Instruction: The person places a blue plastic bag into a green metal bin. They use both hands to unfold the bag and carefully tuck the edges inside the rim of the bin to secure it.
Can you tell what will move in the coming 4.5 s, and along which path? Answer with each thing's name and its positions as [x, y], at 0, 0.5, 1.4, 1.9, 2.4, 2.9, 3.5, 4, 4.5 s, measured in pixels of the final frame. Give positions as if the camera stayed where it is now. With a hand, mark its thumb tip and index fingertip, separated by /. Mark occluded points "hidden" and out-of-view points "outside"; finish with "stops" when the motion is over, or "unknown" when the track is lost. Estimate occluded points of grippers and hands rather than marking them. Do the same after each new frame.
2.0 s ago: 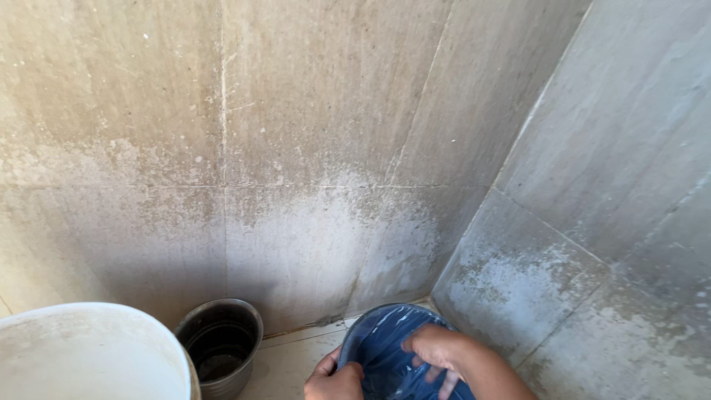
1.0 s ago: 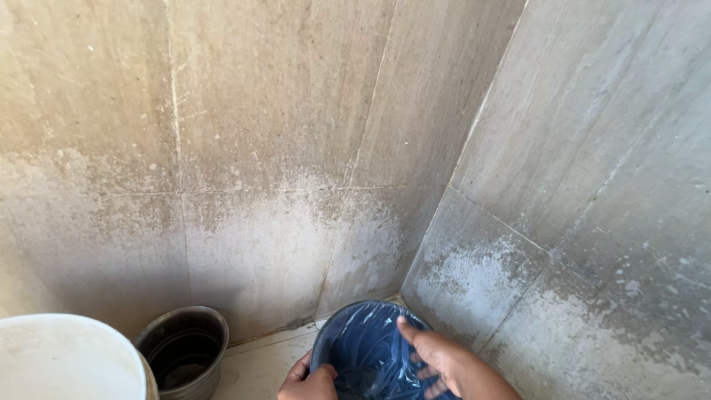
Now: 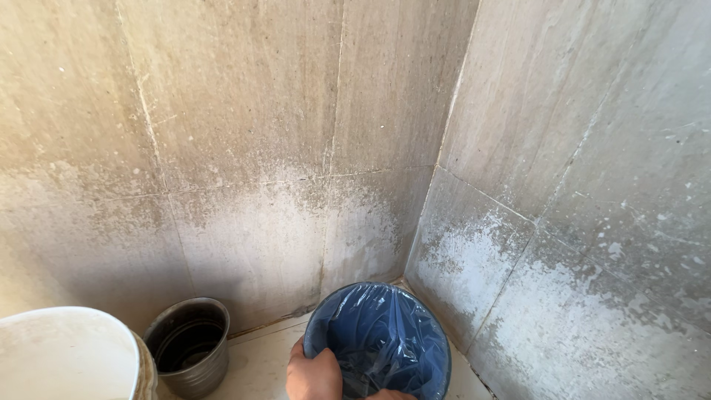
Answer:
blue plastic bag: [378, 347] [375, 314] [328, 349] [364, 326] [345, 339] [351, 340] [355, 339] [354, 327] [354, 326]
green metal bin: [378, 353] [377, 344] [335, 351] [365, 332] [348, 346] [352, 346] [356, 345] [355, 335] [355, 334]
left hand: [324, 353]/[304, 336] [324, 373]/[306, 342] [295, 382]/[280, 346] [342, 295]/[308, 268] [425, 315]/[376, 303] [425, 361]/[389, 330] [400, 382]/[382, 350] [423, 362]/[394, 334] [407, 377]/[389, 366]
right hand: outside [356, 374]/[364, 345] [338, 330]/[321, 306] [364, 293]/[372, 290] [404, 297]/[390, 296] [404, 301]/[393, 297] [408, 289]/[398, 295] [411, 309]/[416, 304] [409, 301]/[407, 300]

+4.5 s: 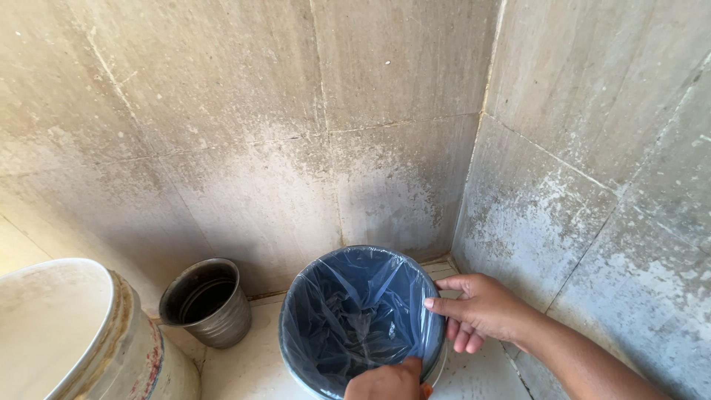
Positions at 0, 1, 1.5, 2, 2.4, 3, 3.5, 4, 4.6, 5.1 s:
blue plastic bag: [362, 320] [374, 311] [375, 304] [379, 304] [380, 307] [379, 297] [379, 294] [367, 293] [370, 291] [380, 294]
green metal bin: [362, 329] [374, 320] [375, 313] [379, 311] [380, 315] [379, 305] [379, 302] [367, 301] [370, 299] [380, 301]
left hand: [426, 392]/[409, 372] [439, 386]/[414, 365] [427, 386]/[398, 376] [422, 385]/[395, 381] [436, 385]/[407, 377] [429, 373]/[404, 366] [404, 377]/[385, 365] [408, 374]/[384, 361] [406, 372]/[382, 364] [414, 375]/[395, 353]
right hand: [424, 302]/[434, 297] [428, 322]/[454, 276] [425, 334]/[452, 299] [435, 306]/[463, 268] [432, 312]/[471, 274] [423, 316]/[446, 274] [437, 304]/[461, 262] [424, 316]/[462, 279] [422, 305]/[458, 267] [441, 280]/[462, 256]

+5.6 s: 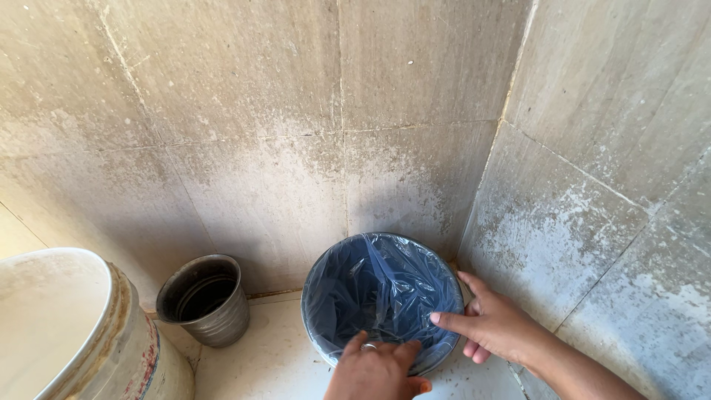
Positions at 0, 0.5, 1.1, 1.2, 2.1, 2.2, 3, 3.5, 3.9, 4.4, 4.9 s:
blue plastic bag: [382, 302] [382, 302] [398, 311] [402, 312] [390, 319] [390, 317] [385, 318] [382, 317] [381, 316] [386, 317] [391, 302]
green metal bin: [382, 310] [382, 310] [397, 319] [401, 320] [390, 326] [390, 325] [385, 326] [382, 325] [381, 324] [386, 325] [390, 310]
left hand: [428, 392]/[408, 349] [431, 382]/[400, 384] [418, 397]/[404, 383] [430, 396]/[410, 384] [487, 390]/[453, 308] [468, 386]/[448, 321] [472, 374]/[443, 321] [461, 381]/[440, 320] [458, 386]/[429, 332] [448, 391]/[432, 367] [433, 386]/[427, 360]
right hand: [433, 316]/[466, 275] [434, 315]/[464, 272] [455, 318]/[482, 268] [455, 318]/[481, 267] [467, 294]/[462, 286] [465, 295]/[461, 285] [458, 299]/[459, 288] [459, 303]/[467, 290] [455, 306]/[455, 292] [451, 322]/[464, 285] [453, 290]/[470, 273]

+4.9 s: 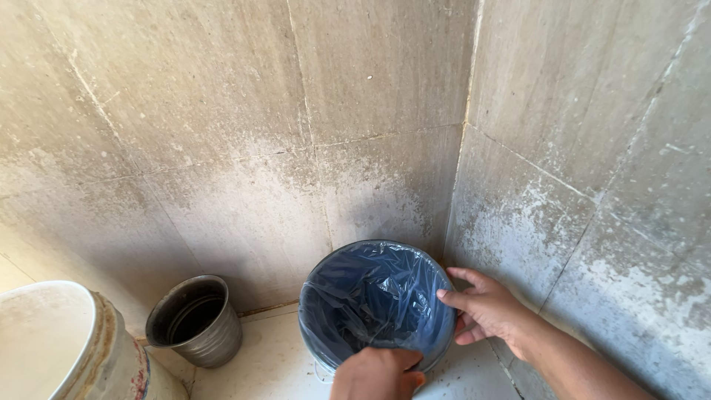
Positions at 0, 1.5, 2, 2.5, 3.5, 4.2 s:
blue plastic bag: [377, 309] [388, 304] [378, 307] [384, 303] [367, 314] [362, 317]
green metal bin: [377, 317] [389, 312] [378, 315] [384, 312] [368, 324] [363, 327]
left hand: [420, 388]/[414, 363] [424, 387]/[408, 365] [422, 385]/[405, 349] [424, 379]/[406, 363] [426, 392]/[407, 362] [390, 373]/[397, 356]
right hand: [433, 293]/[452, 276] [437, 307]/[467, 279] [431, 314]/[466, 278] [425, 333]/[456, 280] [422, 319]/[444, 286] [423, 317]/[442, 286]

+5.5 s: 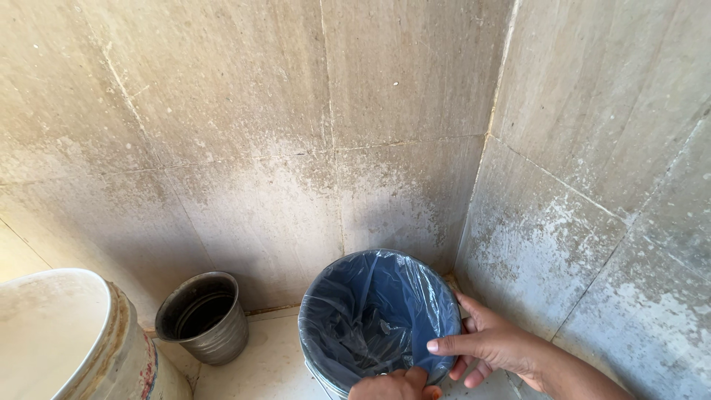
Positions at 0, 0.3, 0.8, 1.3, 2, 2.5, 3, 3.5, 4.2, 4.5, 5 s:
blue plastic bag: [380, 320] [376, 322] [378, 322] [376, 325] [374, 313] [371, 313] [344, 329] [381, 330] [381, 314] [388, 316] [381, 313]
green metal bin: [380, 330] [377, 331] [377, 332] [376, 335] [375, 324] [369, 324] [339, 346] [377, 343] [378, 325] [385, 328] [378, 324]
left hand: [435, 394]/[414, 376] [437, 385]/[434, 350] outside/[417, 381] outside/[413, 388] [432, 383]/[434, 350] [437, 372]/[426, 339] outside/[384, 395] outside/[406, 391] [434, 393]/[436, 378] [458, 389]/[447, 355] outside/[416, 376]
right hand: [429, 342]/[454, 295] [435, 336]/[459, 300] [433, 334]/[461, 303] [436, 336]/[457, 294] [431, 321]/[448, 288] [450, 320]/[466, 315] [433, 324]/[446, 285] [446, 372]/[486, 331] [446, 356]/[475, 323] [452, 351]/[482, 328] [445, 351]/[477, 321]

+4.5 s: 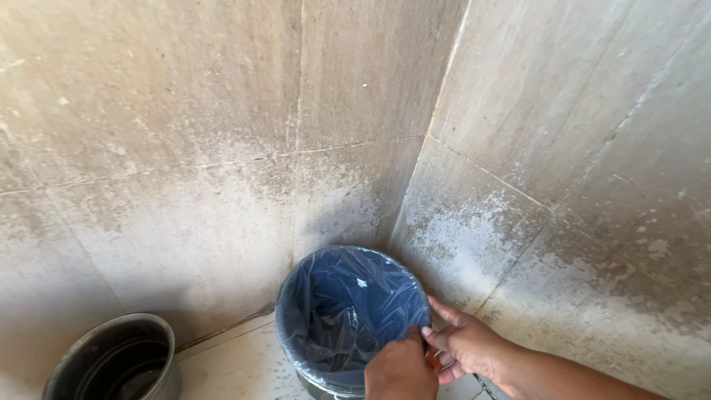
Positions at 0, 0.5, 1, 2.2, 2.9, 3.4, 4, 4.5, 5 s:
blue plastic bag: [352, 312] [352, 312] [360, 307] [372, 306] [363, 311] [365, 314] [364, 316] [375, 327] [378, 335]
green metal bin: [351, 324] [351, 323] [357, 321] [369, 321] [362, 326] [365, 327] [364, 331] [374, 345] [376, 351]
left hand: [435, 360]/[413, 333] outside/[400, 361] [410, 388]/[407, 349] [385, 383]/[396, 371] [438, 309]/[428, 322] [450, 315]/[440, 351] [451, 319]/[418, 356] [307, 336]/[281, 343] [318, 370]/[303, 374]
right hand: [422, 328]/[433, 301] [421, 330]/[432, 296] [421, 347]/[447, 310] [430, 363]/[454, 325] [462, 358]/[451, 317] [463, 373]/[453, 318] [457, 333]/[439, 294] [415, 387]/[374, 388] outside

